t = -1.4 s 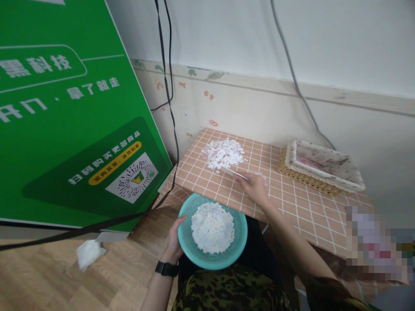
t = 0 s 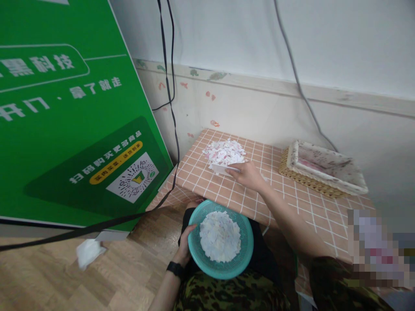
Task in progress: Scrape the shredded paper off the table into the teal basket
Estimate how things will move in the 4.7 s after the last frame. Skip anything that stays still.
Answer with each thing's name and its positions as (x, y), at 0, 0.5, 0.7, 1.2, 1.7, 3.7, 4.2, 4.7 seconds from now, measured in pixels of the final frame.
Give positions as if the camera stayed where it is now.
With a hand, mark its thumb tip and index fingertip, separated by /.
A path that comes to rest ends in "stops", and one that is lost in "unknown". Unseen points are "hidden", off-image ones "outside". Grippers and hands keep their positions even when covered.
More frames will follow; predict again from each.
white scraper card: (224, 170) (226, 170) (227, 170) (240, 170) (242, 172) (230, 176) stops
right hand: (229, 170)/(227, 171) (228, 167)/(229, 172) (229, 167)/(231, 173) (243, 166)/(244, 171) (246, 167)/(245, 171) (239, 182)/(230, 177) (240, 179)/(230, 174) (239, 178)/(230, 173)

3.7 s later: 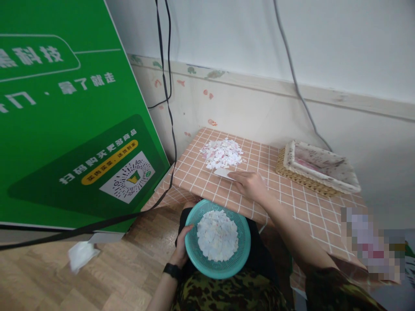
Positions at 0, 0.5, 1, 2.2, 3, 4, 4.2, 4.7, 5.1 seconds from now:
white scraper card: (228, 175) (227, 173) (228, 173) (234, 164) (240, 167) (237, 178) (235, 177) (228, 173) (235, 183)
right hand: (237, 182)/(227, 176) (237, 179)/(228, 173) (236, 178)/(228, 173) (239, 165)/(236, 163) (245, 167)/(242, 165) (242, 178)/(238, 176) (239, 179)/(234, 176) (234, 175)/(229, 174) (241, 185)/(234, 182)

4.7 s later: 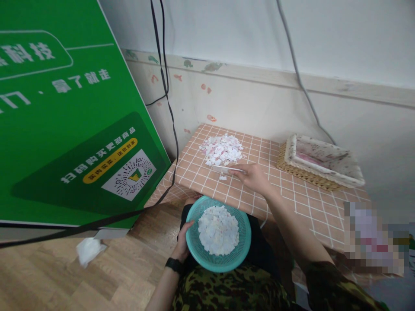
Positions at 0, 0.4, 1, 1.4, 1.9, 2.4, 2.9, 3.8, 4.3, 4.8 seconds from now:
white scraper card: (227, 169) (235, 179) (244, 188) (240, 173) (237, 182) (237, 199) (198, 188) (215, 178) (237, 174) (220, 177)
small clump of paper shreds: (223, 178) (223, 178) (223, 180) (223, 180) (223, 184) (221, 196) hidden hidden hidden hidden
left hand: (193, 223)/(198, 223) (193, 223)/(198, 223) (193, 223)/(198, 223) (193, 222)/(198, 220) (189, 217)/(194, 217) (188, 215)/(194, 213) (187, 216)/(193, 216) (192, 224)/(197, 224) stops
right hand: (234, 171)/(229, 170) (241, 181)/(234, 178) (250, 188)/(246, 186) (245, 173)/(243, 172) (244, 186)/(238, 183) (243, 203)/(236, 199) (203, 201)/(193, 191) (216, 192)/(210, 179) (239, 187)/(234, 174) (225, 189)/(219, 179)

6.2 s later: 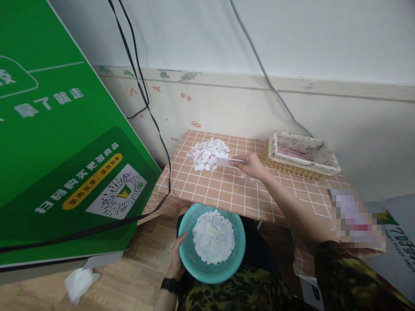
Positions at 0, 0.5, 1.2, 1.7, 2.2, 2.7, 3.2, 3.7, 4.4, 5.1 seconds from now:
white scraper card: (230, 162) (225, 161) (225, 165) (224, 164) (227, 171) (230, 175) (230, 179) (233, 179) (234, 182) (224, 202)
small clump of paper shreds: hidden hidden hidden (216, 173) (216, 177) (215, 180) (215, 185) (215, 187) (215, 187) (215, 197)
right hand: (233, 162)/(230, 160) (230, 159)/(226, 160) (228, 163)/(226, 163) (227, 162)/(225, 162) (232, 172)/(229, 171) (235, 177)/(232, 176) (235, 176)/(232, 177) (238, 180)/(235, 180) (238, 181)/(234, 180) (229, 206)/(222, 202)

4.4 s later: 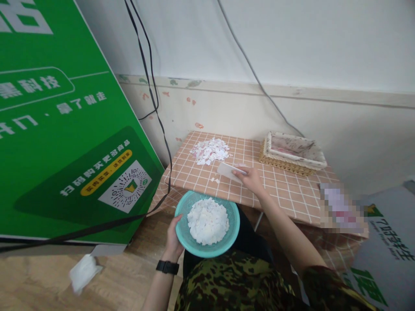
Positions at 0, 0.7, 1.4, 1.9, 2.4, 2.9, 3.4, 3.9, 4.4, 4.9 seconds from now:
teal plastic basket: (207, 224) (208, 222) (208, 223) (218, 228) (219, 234) stops
white scraper card: (231, 172) (222, 187) (226, 197) (205, 182) (245, 161) (242, 154) (246, 150) (240, 150) stops
small clump of paper shreds: (215, 180) (214, 187) (214, 192) hidden hidden hidden hidden hidden hidden hidden
left hand: (184, 217)/(188, 215) (185, 216)/(188, 212) (184, 217)/(190, 213) (194, 220)/(199, 218) (196, 224)/(200, 223) (195, 224)/(199, 223) (195, 222)/(199, 221) stops
right hand: (234, 171)/(232, 171) (226, 190)/(220, 187) (230, 201)/(223, 197) (213, 192)/(204, 185) (249, 162)/(246, 160) (246, 153)/(245, 154) (246, 147)/(245, 147) (244, 150)/(243, 149) stops

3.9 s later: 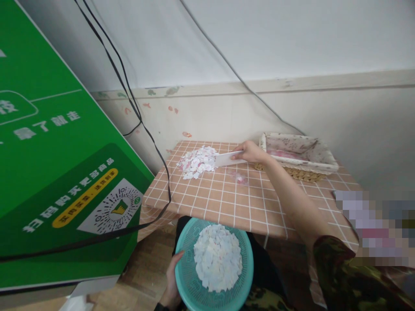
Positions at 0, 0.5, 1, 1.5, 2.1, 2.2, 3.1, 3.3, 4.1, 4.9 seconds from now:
white scraper card: (229, 159) (229, 158) (228, 162) (229, 159) (224, 161) (224, 163) (221, 165) (220, 166) (217, 171) (233, 161)
right hand: (234, 158)/(233, 157) (233, 158)/(232, 157) (232, 160)/(231, 159) (232, 157)/(232, 156) (229, 159)/(229, 160) (229, 161)/(230, 162) (224, 164)/(223, 163) (225, 165)/(223, 164) (224, 170)/(222, 170) (241, 160)/(237, 160)

